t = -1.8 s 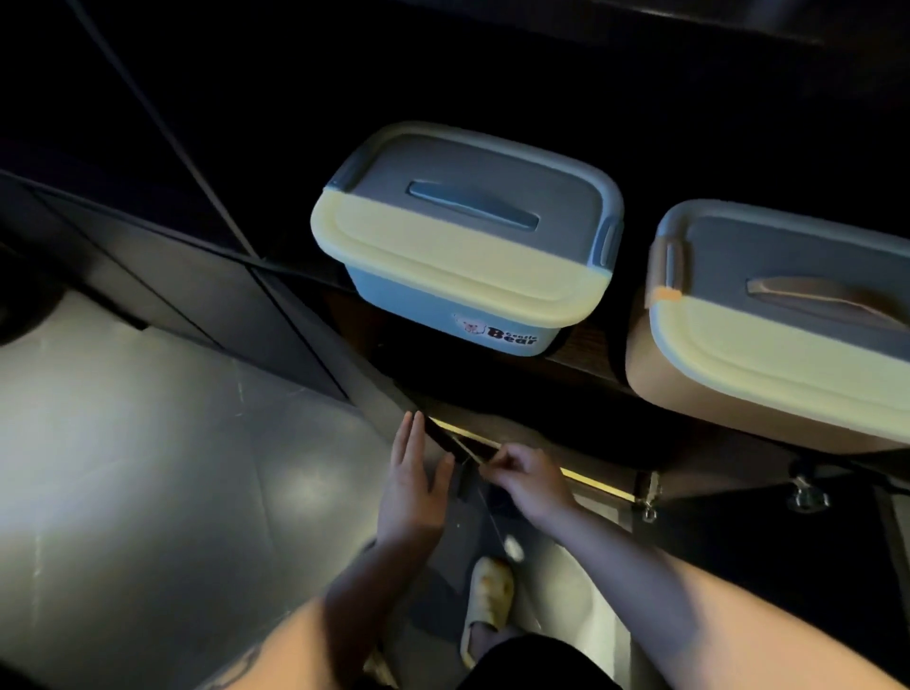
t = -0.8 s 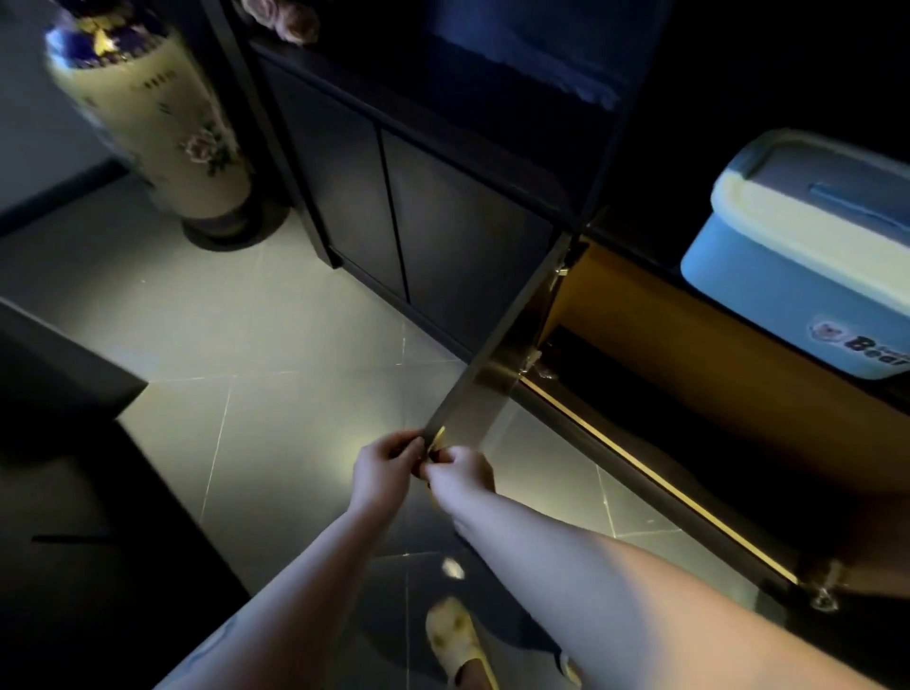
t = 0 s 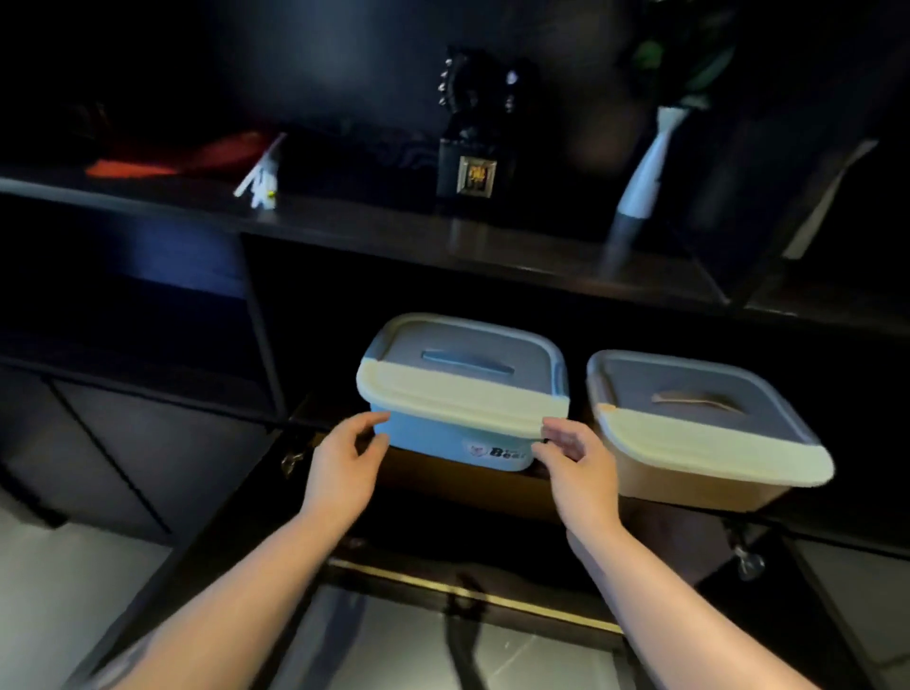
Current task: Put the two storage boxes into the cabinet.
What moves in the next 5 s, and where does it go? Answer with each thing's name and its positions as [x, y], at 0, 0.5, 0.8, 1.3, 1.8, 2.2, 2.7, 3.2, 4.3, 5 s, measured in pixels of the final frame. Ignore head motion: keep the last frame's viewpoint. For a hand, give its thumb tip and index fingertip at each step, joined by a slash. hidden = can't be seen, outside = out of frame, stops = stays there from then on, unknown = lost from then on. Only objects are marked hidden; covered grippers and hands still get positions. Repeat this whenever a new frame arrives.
blue storage box with white lid: [464, 391] [462, 391] [465, 391] [420, 531] [421, 650] [436, 601] [437, 560] [432, 543] [431, 551] [431, 551]
orange storage box with white lid: [700, 430] [700, 430] [700, 430] [700, 430] [700, 430] [700, 430] [700, 430] [700, 430] [700, 430] [626, 442]
left hand: [382, 431]/[387, 408] [388, 365]/[363, 345] [387, 368]/[366, 355] [318, 519]/[311, 479] [331, 647]/[324, 612] [368, 602]/[365, 582] [385, 560]/[377, 542] [414, 570]/[410, 543] [507, 526]/[515, 511] [617, 404]/[597, 387]
right hand: [533, 446]/[538, 424] [542, 392]/[567, 381] [542, 394]/[571, 384] [513, 547]/[537, 522] [494, 644]/[511, 620] [485, 611]/[498, 591] [477, 566]/[485, 558] [432, 576]/[433, 551] [564, 550]/[567, 508] [776, 438]/[795, 447]

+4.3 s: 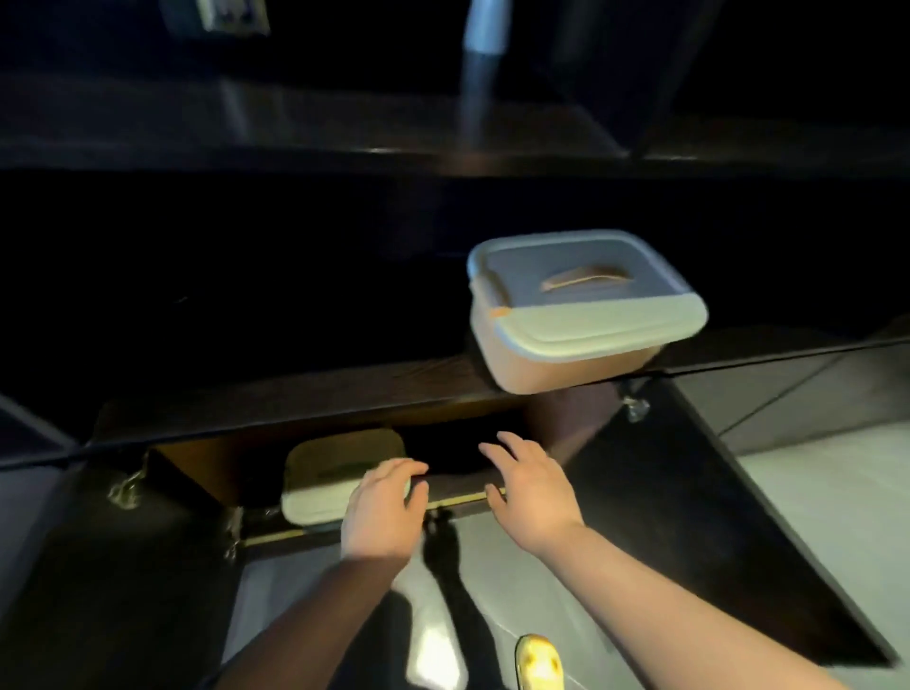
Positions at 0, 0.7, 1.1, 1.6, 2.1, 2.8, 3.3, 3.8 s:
orange storage box with white lid: [580, 309] [521, 329] [518, 333] [527, 370] [523, 517] [505, 523] [482, 478] [477, 463]
left hand: [422, 479]/[426, 457] [508, 306]/[483, 291] [498, 310]/[468, 279] [489, 355]/[464, 323] [453, 532]/[421, 493] [474, 530]/[442, 506] [459, 498]/[437, 469] [466, 501]/[456, 471]
right hand: [486, 479]/[479, 433] [655, 298]/[669, 300] [642, 287]/[652, 268] [668, 333]/[686, 307] [653, 495]/[664, 455] [566, 512]/[569, 489] [518, 487]/[524, 464] [504, 488]/[503, 465]

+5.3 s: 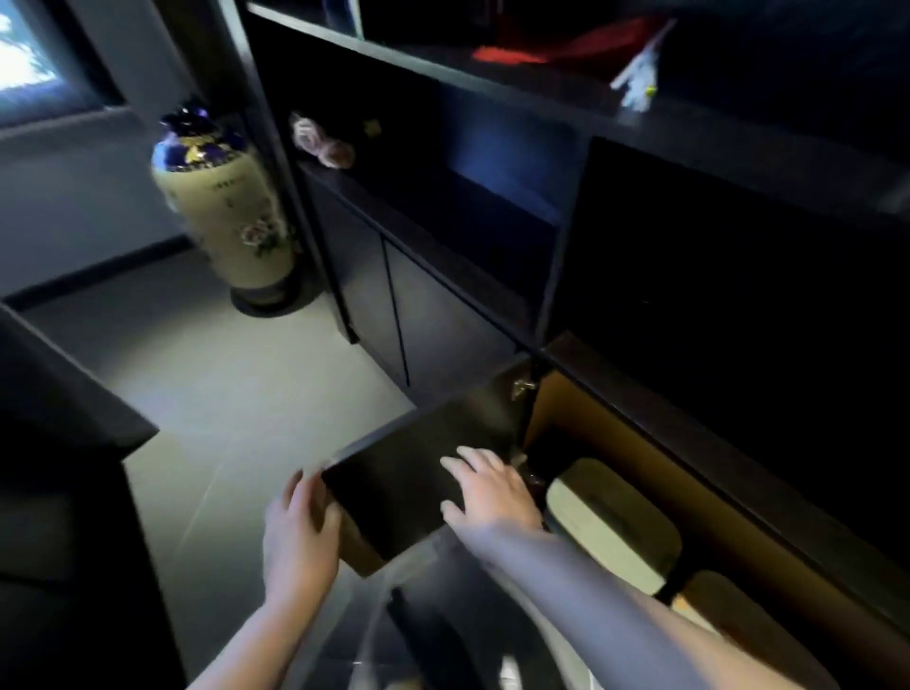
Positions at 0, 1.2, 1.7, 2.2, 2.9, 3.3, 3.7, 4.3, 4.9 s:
dark cabinet door: [424, 462] [547, 482] [571, 482] [574, 469] stops
left hand: [331, 507]/[318, 472] [661, 644]/[645, 612] [734, 587]/[703, 589] outside outside outside outside [771, 625]/[754, 622] [757, 622]/[786, 593]
right hand: [444, 494]/[441, 447] [674, 633]/[653, 590] [773, 648]/[778, 615] outside unknown

